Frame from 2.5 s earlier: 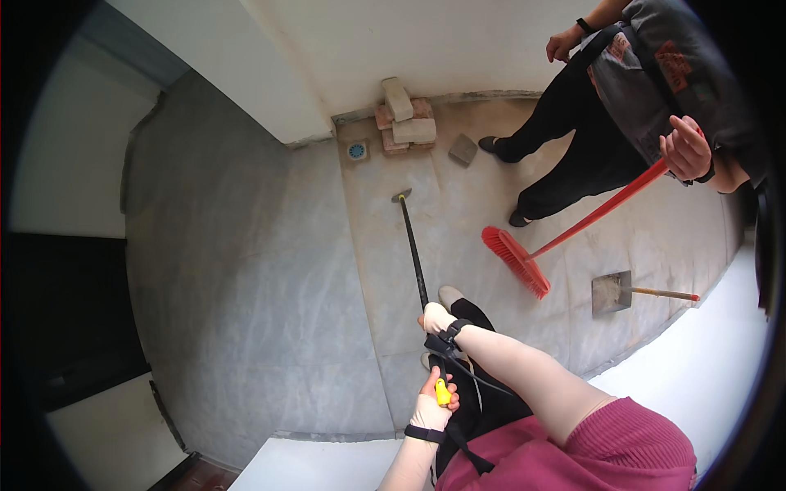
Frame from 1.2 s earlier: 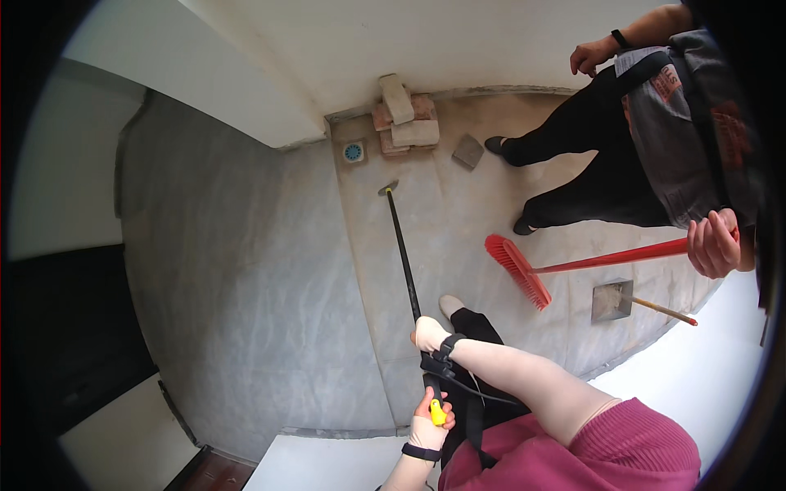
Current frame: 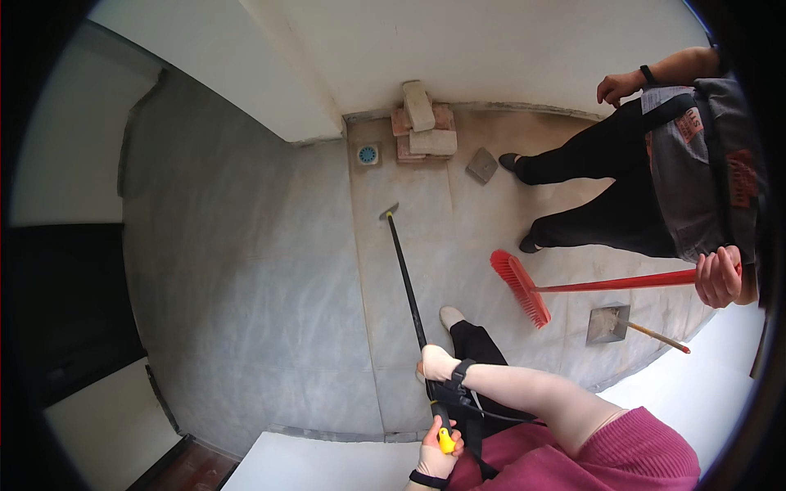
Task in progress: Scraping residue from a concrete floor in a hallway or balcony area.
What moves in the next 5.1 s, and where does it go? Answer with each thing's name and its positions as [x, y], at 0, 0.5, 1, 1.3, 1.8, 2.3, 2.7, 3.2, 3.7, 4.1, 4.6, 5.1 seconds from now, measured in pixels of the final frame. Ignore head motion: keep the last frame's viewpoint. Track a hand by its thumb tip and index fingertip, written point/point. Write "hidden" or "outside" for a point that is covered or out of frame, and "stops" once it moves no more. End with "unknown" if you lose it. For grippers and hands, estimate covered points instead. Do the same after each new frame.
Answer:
long black floor scraper with yellow grip: [414, 308] [412, 303] [410, 274] [425, 296] [423, 285] [399, 265] [369, 274] [346, 251] [371, 262] [370, 278] [360, 289] [360, 296]
left hand: [435, 415]/[454, 420] [433, 417]/[450, 423] [428, 385]/[445, 393] [443, 401]/[459, 409] [430, 393]/[445, 403] [394, 382]/[409, 392] [335, 379]/[346, 395] [304, 354]/[314, 371] [328, 365]/[335, 380] [327, 376]/[335, 391] [336, 395]/[349, 407] [339, 402]/[356, 414]
right hand: [428, 365]/[428, 364] [424, 365]/[428, 365] [420, 337]/[422, 335] [431, 347]/[436, 345] [423, 339]/[425, 340] [397, 330]/[400, 331] [358, 333]/[365, 334] [329, 305]/[337, 312] [350, 316]/[356, 323] [350, 324]/[355, 322] [347, 340]/[353, 346] [349, 352]/[356, 351]

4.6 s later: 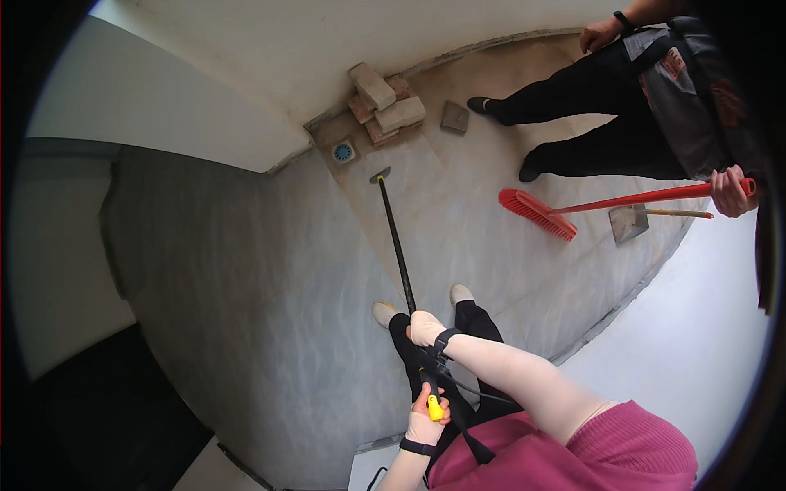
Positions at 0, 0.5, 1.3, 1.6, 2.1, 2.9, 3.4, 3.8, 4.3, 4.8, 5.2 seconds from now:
long black floor scraper with yellow grip: [404, 275] [406, 282] [397, 280] [409, 304] [426, 305] [419, 303] [379, 314] [364, 288] [335, 257] [321, 261] [339, 251]
left hand: [423, 386]/[440, 392] [430, 392]/[449, 396] [416, 397]/[437, 403] [421, 414]/[443, 420] [426, 423]/[441, 432] [412, 421]/[425, 429] [351, 425]/[360, 436] [322, 392]/[330, 405] [247, 349]/[249, 358] [216, 325]/[216, 332] [231, 295]/[229, 303]
right hand: [410, 330]/[417, 333] [416, 341]/[421, 336] [400, 326]/[402, 326] [408, 344]/[411, 338] [412, 355]/[417, 348] [408, 352]/[410, 348] [366, 360]/[375, 356] [347, 327]/[350, 335] [301, 297]/[302, 302] [278, 287]/[277, 291] [296, 266]/[291, 271]

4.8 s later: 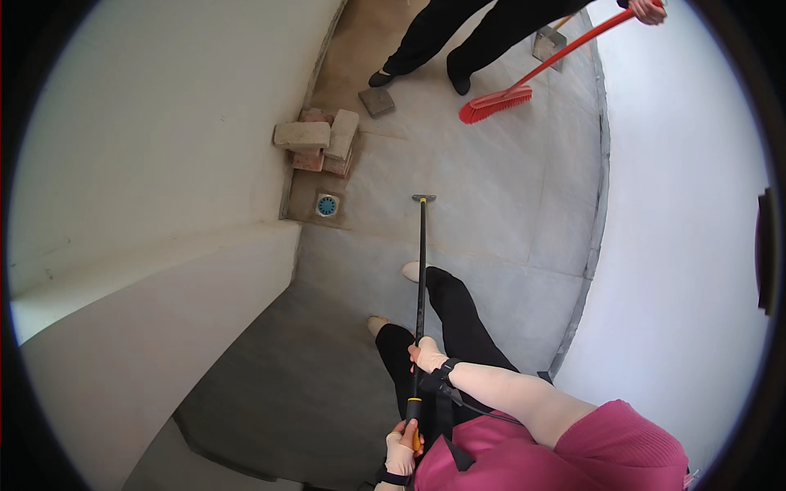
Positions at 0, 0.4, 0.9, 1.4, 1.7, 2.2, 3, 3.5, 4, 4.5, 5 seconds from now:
long black floor scraper with yellow grip: [421, 300] [424, 279] [424, 278] [415, 274] [414, 279] [409, 274] [396, 250] [429, 275] [444, 284] [432, 293] [443, 273]
left hand: [415, 422]/[418, 426] [400, 393]/[402, 399] [402, 398]/[404, 406] [407, 395]/[407, 402] [409, 402]/[410, 409] [402, 398]/[403, 405] [394, 381]/[400, 389] [408, 395]/[408, 404] [415, 398]/[415, 408] [417, 416]/[420, 429] [436, 397]/[438, 405]
right hand: [410, 350]/[412, 353] [401, 323]/[402, 330] [398, 325]/[400, 330] [396, 322]/[392, 326] [394, 328]/[397, 333] [392, 326]/[396, 328] [387, 308]/[390, 313] [406, 327]/[407, 331] [415, 331]/[411, 338] [409, 343]/[410, 345] [428, 319]/[433, 319]

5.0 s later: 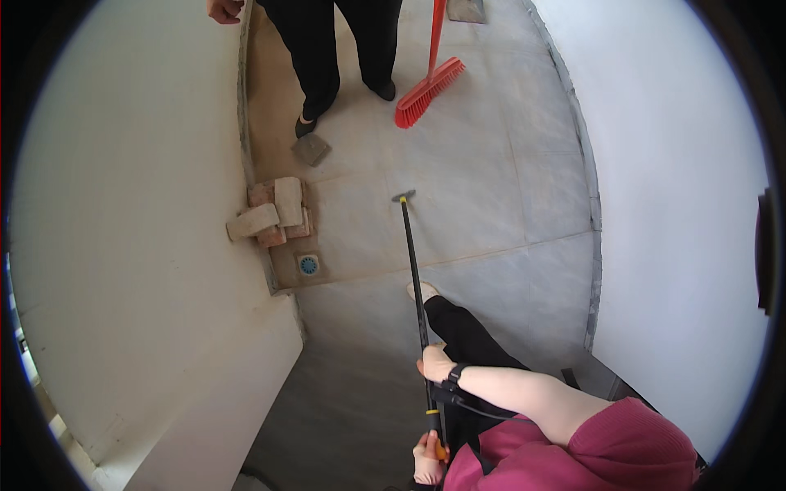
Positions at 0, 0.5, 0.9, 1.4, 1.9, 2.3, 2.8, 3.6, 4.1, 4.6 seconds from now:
long black floor scraper with yellow grip: [419, 306] [425, 307] [454, 318] [461, 332] [472, 335] [496, 305] [569, 305] [601, 291] stops
left hand: [435, 430]/[441, 434] [451, 416]/[458, 419] [478, 418]/[482, 422] [470, 436]/[474, 436] [513, 450]/[516, 437] [508, 459]/[505, 445] [547, 402]/[540, 391] [528, 386]/[518, 382] [529, 393]/[521, 390] [531, 386]/[525, 384]
right hand: [420, 352]/[427, 349] [432, 346]/[436, 346] [460, 348]/[462, 353] [444, 362]/[446, 362] [464, 350]/[463, 355] [480, 323]/[477, 324] [567, 316]/[564, 322] [601, 300]/[602, 306] [607, 302]/[609, 306] [606, 298]/[608, 302]

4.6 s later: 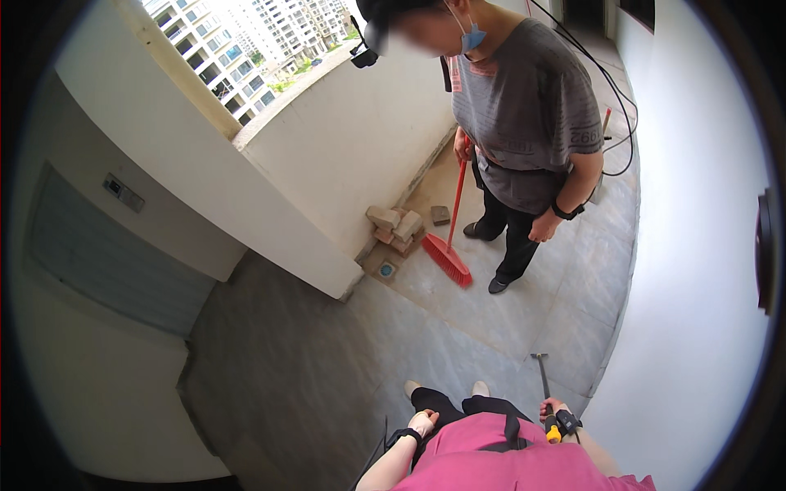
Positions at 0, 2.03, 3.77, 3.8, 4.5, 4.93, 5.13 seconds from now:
long black floor scraper with yellow grip: [547, 389] [546, 388] [545, 386] [545, 386] [545, 381] [524, 361] [528, 365]
left hand: [437, 413]/[435, 415] outside outside outside [392, 438]/[429, 405] [471, 404]/[476, 399] [474, 398]/[478, 394]
right hand: [545, 401]/[544, 405] [542, 403]/[543, 407] [540, 400]/[539, 405] [540, 400]/[539, 405] [546, 400]/[547, 405] [537, 385]/[537, 392] [545, 390]/[545, 396]

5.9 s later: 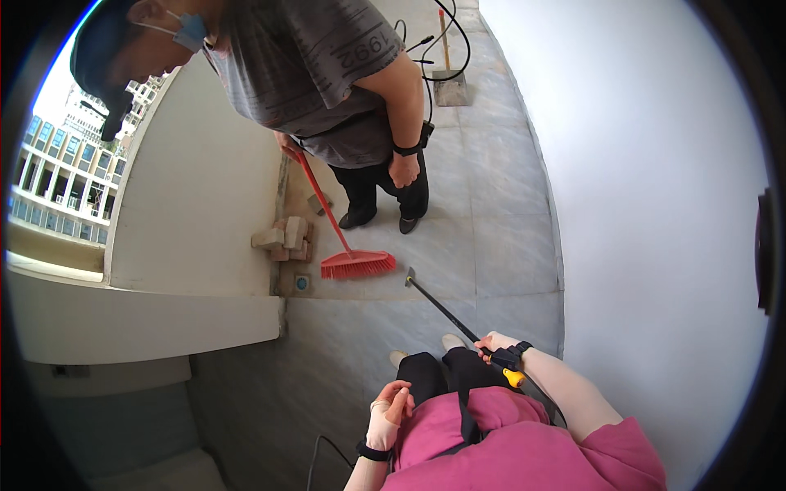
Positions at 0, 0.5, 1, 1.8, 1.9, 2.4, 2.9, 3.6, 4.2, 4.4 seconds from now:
long black floor scraper with yellow grip: [457, 323] [467, 325] [474, 326] [506, 322] [508, 310] [501, 281] [489, 254] [481, 266] [506, 336] [478, 335]
right hand: [476, 344]/[478, 351] [488, 347]/[492, 356] [502, 349]/[505, 354] [552, 373]/[552, 362] [544, 366]/[545, 357] [533, 342]/[531, 339] [519, 308]/[518, 307] [514, 324]/[515, 323] [550, 399]/[551, 385] [514, 396]/[517, 383]

